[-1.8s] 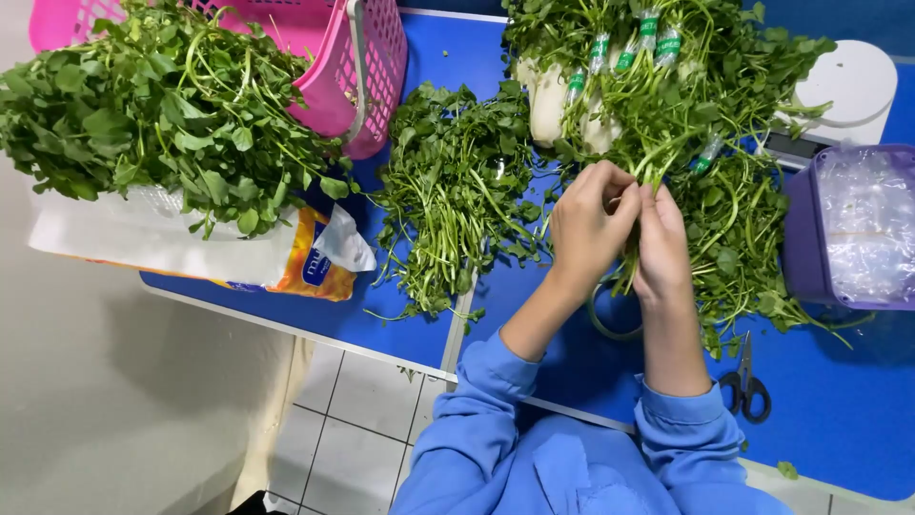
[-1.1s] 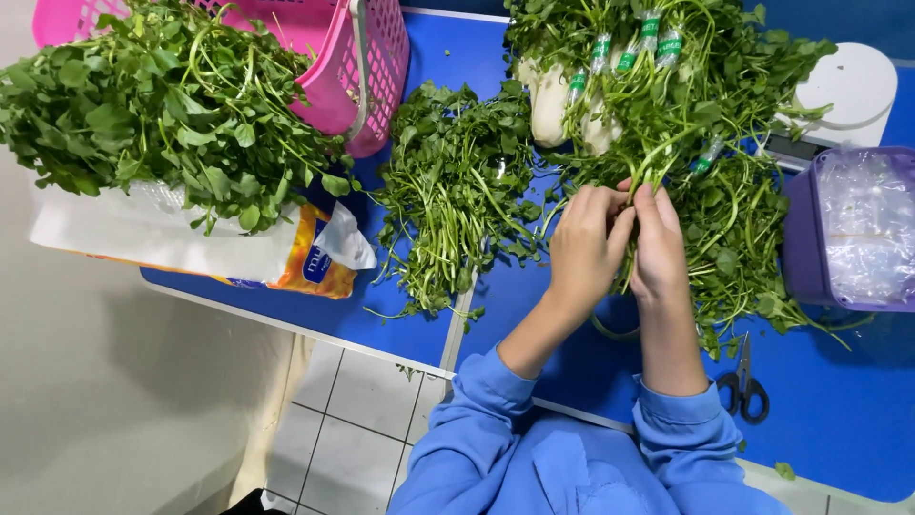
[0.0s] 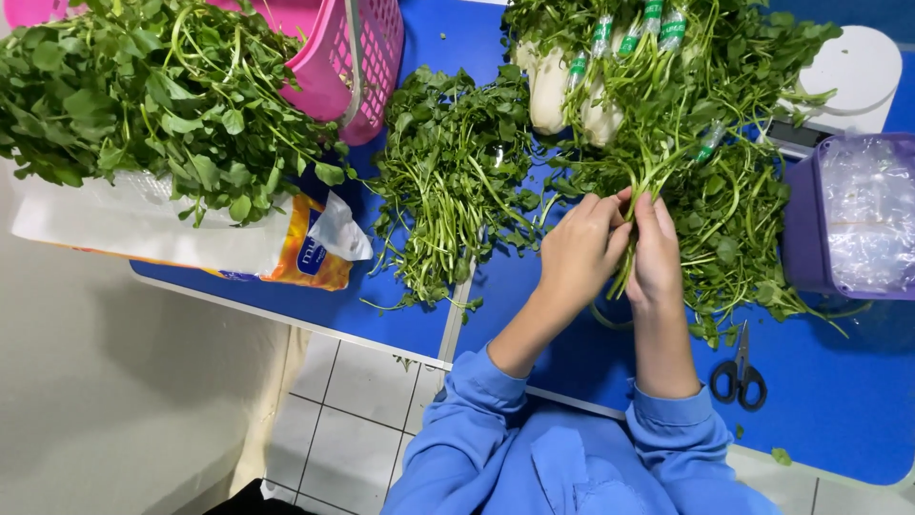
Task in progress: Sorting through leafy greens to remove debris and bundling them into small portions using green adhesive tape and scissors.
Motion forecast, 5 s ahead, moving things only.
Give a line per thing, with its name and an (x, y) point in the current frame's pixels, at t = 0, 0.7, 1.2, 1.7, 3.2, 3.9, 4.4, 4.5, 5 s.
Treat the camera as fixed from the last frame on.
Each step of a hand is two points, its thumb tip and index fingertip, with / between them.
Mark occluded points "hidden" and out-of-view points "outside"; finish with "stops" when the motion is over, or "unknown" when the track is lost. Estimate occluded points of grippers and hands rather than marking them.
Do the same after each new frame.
bunch of leafy green stems: (646, 172) (657, 178) (674, 169) (714, 137) (646, 122) (640, 112) (618, 110) (624, 109) (631, 136)
left hand: (629, 229)/(616, 230) (637, 243)/(625, 244) (647, 237)/(630, 237) (710, 177)/(682, 201) (651, 156)/(667, 148) (639, 126)/(667, 123) (625, 117)/(641, 142) (630, 126)/(651, 154) (651, 154)/(629, 198)
right hand: (650, 194)/(627, 195) (664, 200)/(632, 198) (669, 191)/(644, 191) (721, 163)/(689, 167) (676, 157)/(639, 152) (643, 167)/(614, 176) (652, 153)/(609, 172) (663, 147)/(614, 159) (624, 182)/(600, 173)

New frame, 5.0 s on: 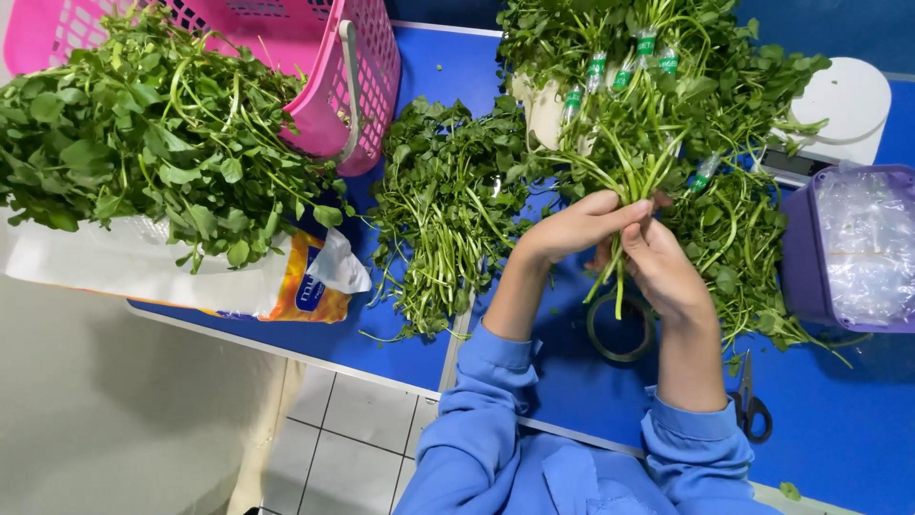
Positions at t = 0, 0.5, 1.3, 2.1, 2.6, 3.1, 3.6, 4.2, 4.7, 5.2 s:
bunch of leafy green stems: (633, 182) (713, 181) (719, 199) (723, 204) (725, 203) (724, 203) (725, 203) (712, 206) (675, 184) (656, 187)
single leafy green sprig: hidden hidden hidden hidden hidden hidden hidden (438, 137) (635, 170) hidden
left hand: (654, 203)/(633, 243) (523, 194)/(508, 191) (465, 206)/(469, 223) (485, 249)/(449, 250) (429, 216)/(441, 231) (424, 209)/(422, 223) (408, 222)/(402, 235) (434, 137)/(441, 130) (644, 193)/(640, 176) (638, 208)/(614, 193)
right hand: (627, 225)/(602, 214) (707, 204)/(691, 225) (712, 218)/(693, 242) (717, 225)/(696, 249) (718, 225)/(699, 249) (718, 224)/(697, 249) (718, 226)/(697, 248) (703, 226)/(684, 252) (672, 202)/(651, 210) (647, 207)/(618, 215)

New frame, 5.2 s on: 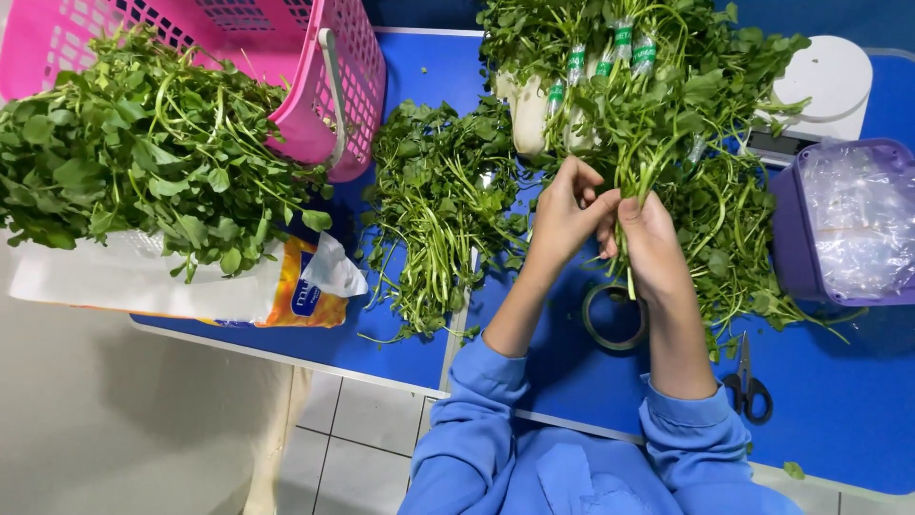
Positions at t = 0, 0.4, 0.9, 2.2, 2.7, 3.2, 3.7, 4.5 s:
bunch of leafy green stems: (636, 175) (623, 176) (595, 174) (584, 161) (564, 159) (590, 173) (590, 169) (510, 156)
clear plastic wrapper: hidden hidden hidden (865, 189) outside (671, 211) (644, 203) (620, 161)
left hand: (620, 196)/(596, 182) (618, 180)/(615, 207) (606, 174)/(604, 209) (598, 172)/(575, 208) (590, 174)/(566, 191) (627, 202)/(637, 195) (637, 186)/(621, 186) (544, 150)/(542, 167)
right hand: (629, 195)/(603, 204) (641, 196)/(607, 214) (629, 196)/(605, 189) (821, 189)/(884, 145) outside (688, 188)/(701, 185) (653, 194)/(671, 182) (685, 182)/(695, 182)

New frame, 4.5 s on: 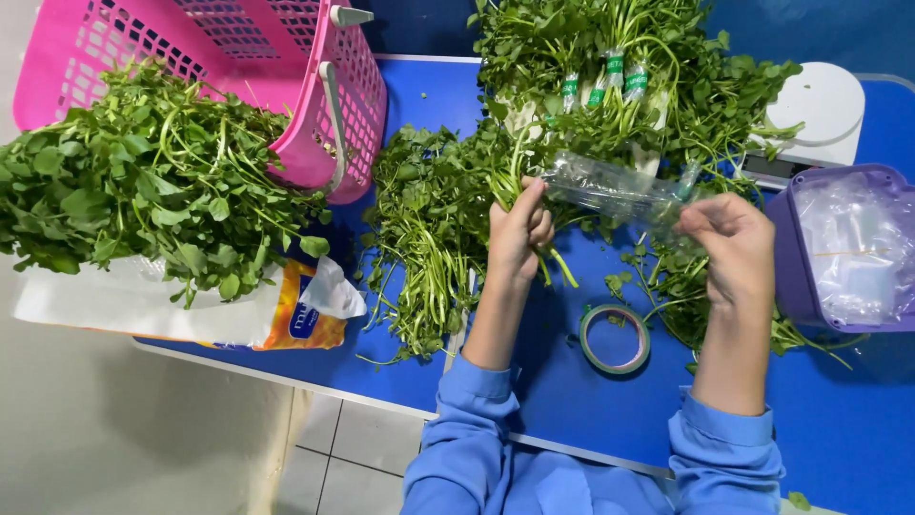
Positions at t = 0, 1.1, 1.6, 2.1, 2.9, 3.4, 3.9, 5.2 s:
bunch of leafy green stems: (506, 186) (506, 186) (521, 183) (525, 182) (516, 182) (544, 187) (539, 189) (513, 185)
clear plastic wrapper: (615, 190) (707, 180) (672, 203) (659, 216) (651, 207) (663, 205) (666, 208) (652, 210)
left hand: (540, 180)/(537, 196) (541, 183)/(527, 207) (565, 191)/(526, 219) (576, 203)/(533, 217) (561, 191)/(564, 209) (588, 222)/(586, 221) (585, 223)/(583, 230) (557, 192)/(566, 202)
right hand: (680, 210)/(690, 211) (779, 203)/(797, 209) (755, 217)/(784, 214) (752, 203)/(767, 213) (791, 196)/(745, 182) (755, 196)/(769, 169) (759, 200)/(790, 160) (741, 208)/(782, 164)

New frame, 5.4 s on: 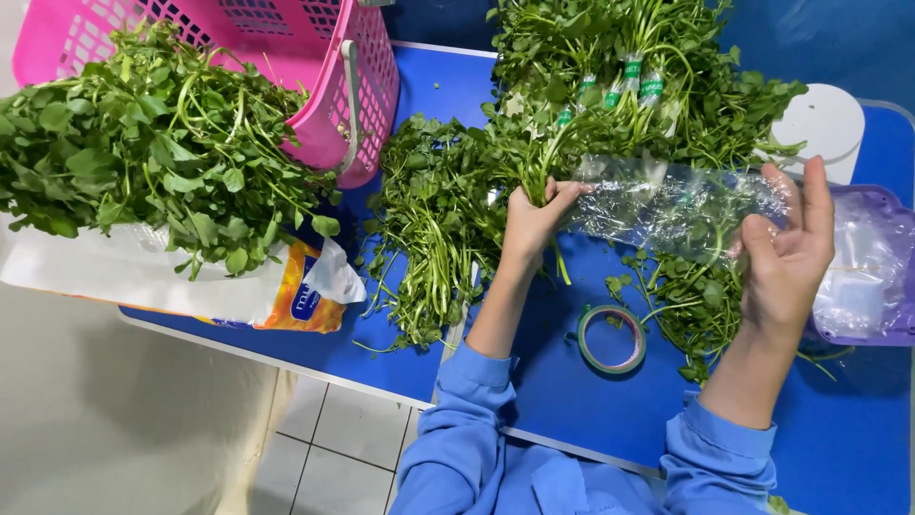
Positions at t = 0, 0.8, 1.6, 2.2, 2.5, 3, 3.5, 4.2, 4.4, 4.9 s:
clear plastic wrapper: (672, 207) (676, 206) (673, 208) (662, 206) (661, 213) (651, 227) (653, 222) (655, 221) (662, 222) (669, 224)
left hand: (579, 184)/(562, 209) (590, 187)/(561, 206) (579, 195)/(577, 191) (571, 194)/(571, 187) (572, 200)/(569, 195) (561, 202)/(564, 200) (556, 193)/(563, 190) (542, 193)/(561, 194) (569, 206)/(559, 200) (579, 225)/(567, 207)
right hand: (746, 213)/(816, 161) (747, 213)/(750, 205) (747, 214)/(750, 206) (750, 220)/(757, 211) (750, 223)/(754, 210) (753, 230)/(760, 221) (750, 233)/(756, 227) (753, 238)/(758, 234) (761, 240)/(757, 238) (771, 231)/(773, 236)

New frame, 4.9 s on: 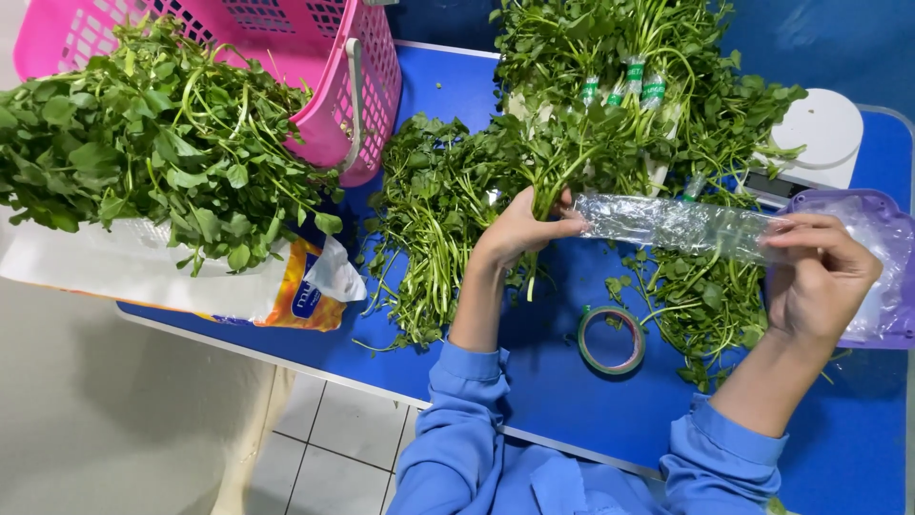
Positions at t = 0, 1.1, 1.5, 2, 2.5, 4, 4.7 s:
bunch of leafy green stems: (548, 182) (544, 177) (541, 176) (541, 175) (534, 173) stops
left hand: (584, 226)/(572, 207) (577, 209)/(572, 210) (574, 206)/(566, 211) (573, 202)/(586, 195) (567, 195)/(573, 178) (570, 196)/(564, 195) (570, 187)/(566, 194)
right hand: (774, 234)/(777, 238) (774, 240)/(776, 233) (780, 252)/(775, 236) (784, 234)/(783, 242) (776, 229)/(773, 240) (767, 268)/(762, 267) (725, 260)/(725, 246)

